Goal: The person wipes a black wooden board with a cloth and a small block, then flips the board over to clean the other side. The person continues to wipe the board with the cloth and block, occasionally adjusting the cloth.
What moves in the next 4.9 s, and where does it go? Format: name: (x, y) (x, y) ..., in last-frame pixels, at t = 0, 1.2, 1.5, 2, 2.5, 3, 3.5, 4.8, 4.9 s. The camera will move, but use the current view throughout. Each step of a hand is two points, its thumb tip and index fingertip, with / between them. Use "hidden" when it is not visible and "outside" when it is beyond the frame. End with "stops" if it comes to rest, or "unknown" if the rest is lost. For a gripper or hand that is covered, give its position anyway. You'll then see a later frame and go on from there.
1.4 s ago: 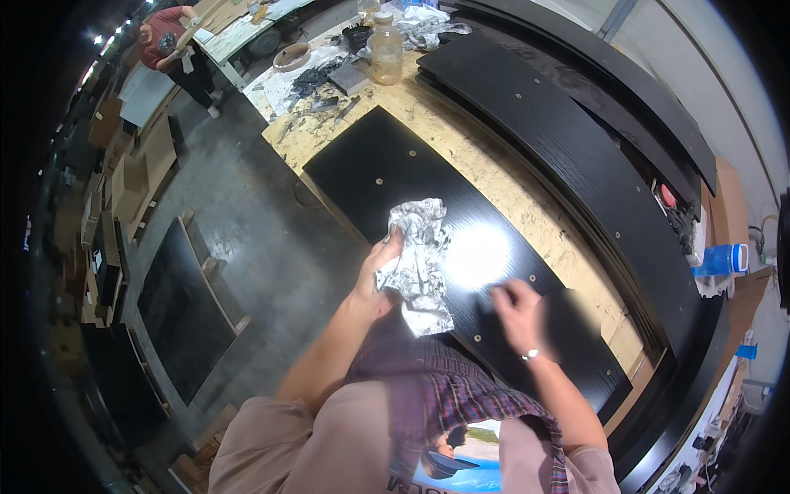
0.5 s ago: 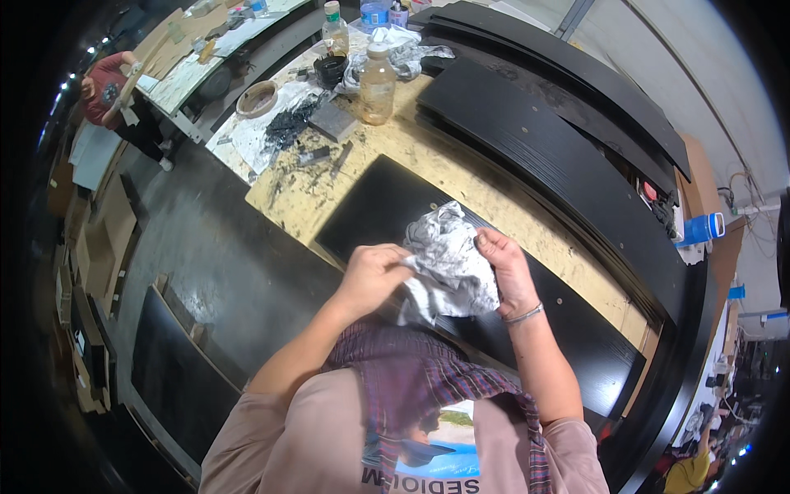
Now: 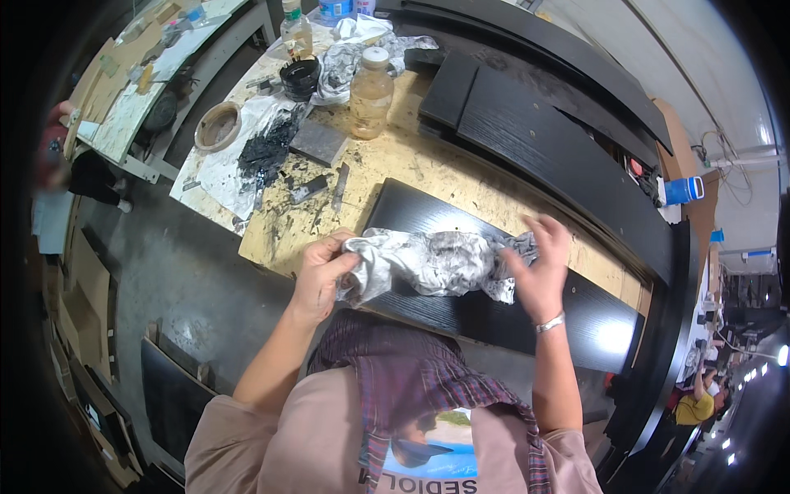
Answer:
stained white-grey rag: (434, 263) (314, 278) (311, 257) (343, 252) (344, 250) (323, 259) (303, 266) (321, 228) (317, 234)
white-capped bottle of amber liquid: (370, 96) (381, 77) (368, 113) (403, 192) (412, 190) (394, 112) (374, 87) stops
left hand: (355, 257)/(363, 248) (310, 291)/(313, 257) (300, 253)/(285, 210) (331, 238)/(333, 191) (331, 232)/(335, 188) (313, 251)/(316, 202) (355, 256)/(369, 226) (380, 210)/(379, 204) (380, 216)/(380, 210)
right hand: (505, 253)/(519, 228) (354, 103)/(387, 77) (359, 137)/(373, 96) (417, 204)/(399, 177) (428, 200)/(415, 172) (384, 145)/(400, 94) (377, 114)/(403, 74) (443, 214)/(450, 220) (442, 215)/(449, 218)

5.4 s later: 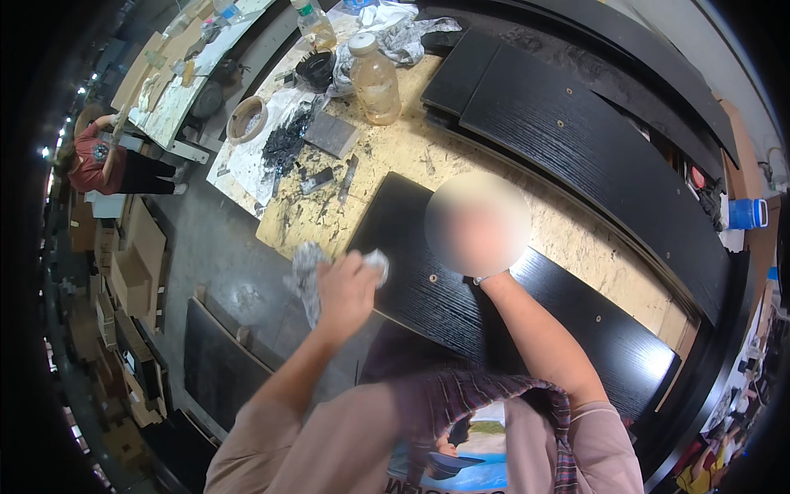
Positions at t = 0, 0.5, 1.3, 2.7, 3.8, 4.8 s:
stained white-grey rag: (311, 274) (375, 324) (352, 310) (354, 236) (406, 340) (380, 312)
left hand: (377, 270)/(379, 267) (371, 305)/(379, 292) (357, 253)/(353, 244) (436, 213)/(445, 190) (389, 311)/(395, 300) (456, 283)/(460, 274)
right hand: (452, 219)/(457, 206) (452, 207)/(461, 209) (456, 204)/(468, 204) (507, 229)/(511, 238) stops

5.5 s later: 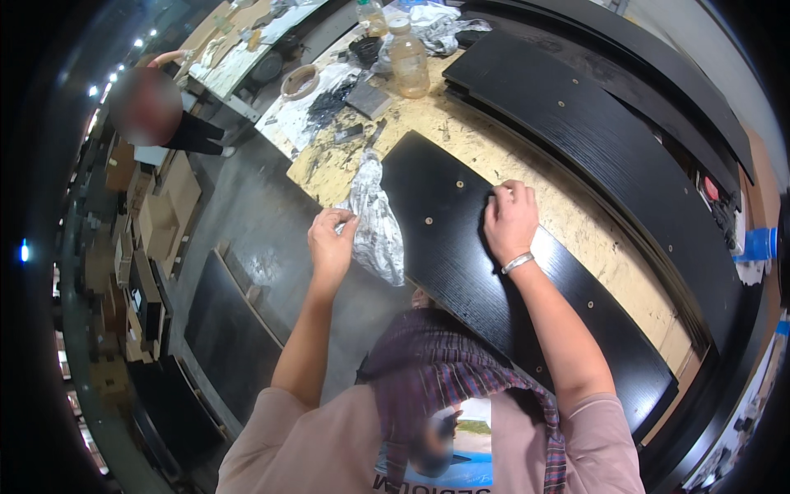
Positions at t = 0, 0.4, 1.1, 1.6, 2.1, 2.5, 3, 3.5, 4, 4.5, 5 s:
stained white-grey rag: (375, 225) (376, 225) (355, 177) (332, 170) (353, 147) (383, 180) (390, 169) (446, 7) (436, 28) (393, 36) hidden
small blue-grey block: (339, 227) (337, 223) hidden hidden hidden hidden hidden (416, 210) (389, 287) (373, 336) (363, 367)
left hand: (356, 221)/(352, 216) (353, 218)/(351, 213) (344, 177)/(354, 166) (333, 173)/(342, 160) (329, 129)/(338, 115) (343, 216)/(352, 216) (407, 191)/(408, 171) (414, 220)/(421, 193) (423, 235)/(436, 223) (411, 217)/(417, 209) (365, 362)/(369, 358)
right hand: (488, 197)/(493, 196) (394, 241)/(404, 234) (418, 113)/(437, 99) (416, 87)/(443, 71) (383, 188)/(377, 189) (486, 150)/(463, 138) (414, 161)/(417, 147) (492, 23)/outside (459, 20)/(465, 9) (455, 103)/(436, 103) (418, 340)/(411, 340)

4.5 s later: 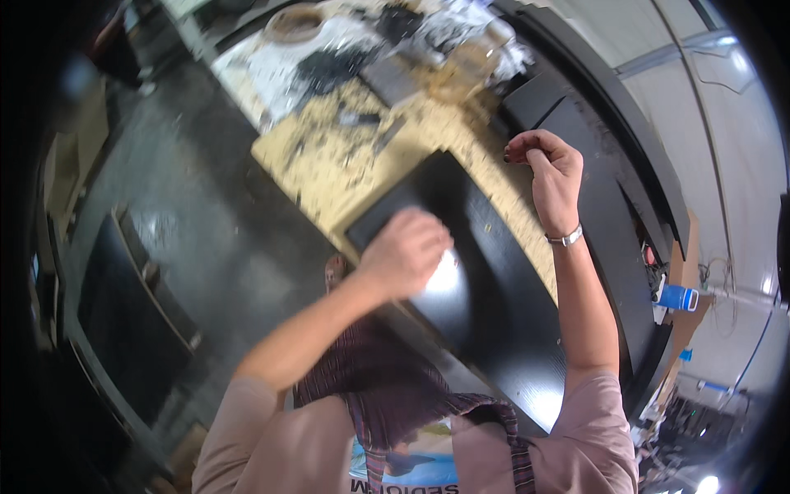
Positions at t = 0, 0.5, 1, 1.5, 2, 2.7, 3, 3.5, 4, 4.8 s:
large clean white cloth: hidden hidden (451, 258) (470, 242) (460, 252) (456, 247) (459, 244) (458, 307) (397, 379) (341, 380)
small clean white cloth: hidden hidden (427, 276) (427, 276) (427, 276) (427, 276) (427, 276) (410, 294) (374, 312) (394, 307)
small blue-grey block: (331, 362) (305, 387) hidden hidden hidden hidden hidden hidden hidden hidden
left hand: (430, 255)/(439, 246) (307, 381)/(310, 376) (299, 449)/(300, 449) (313, 456)/(315, 456) (313, 458)/(315, 456) (314, 455)/(316, 454) (313, 452)/(315, 451) (309, 453)/(310, 453) (345, 394)/(334, 375) (336, 386)/(336, 380)
right hand: (530, 155)/(512, 144) (373, 361)/(364, 361) (438, 294)/(442, 288) (470, 264)/(478, 264) (446, 284)/(448, 282) (452, 251)/(462, 250) (461, 244)/(468, 242) (474, 317)/(471, 310) (413, 380)/(408, 375) (402, 313)/(404, 310)

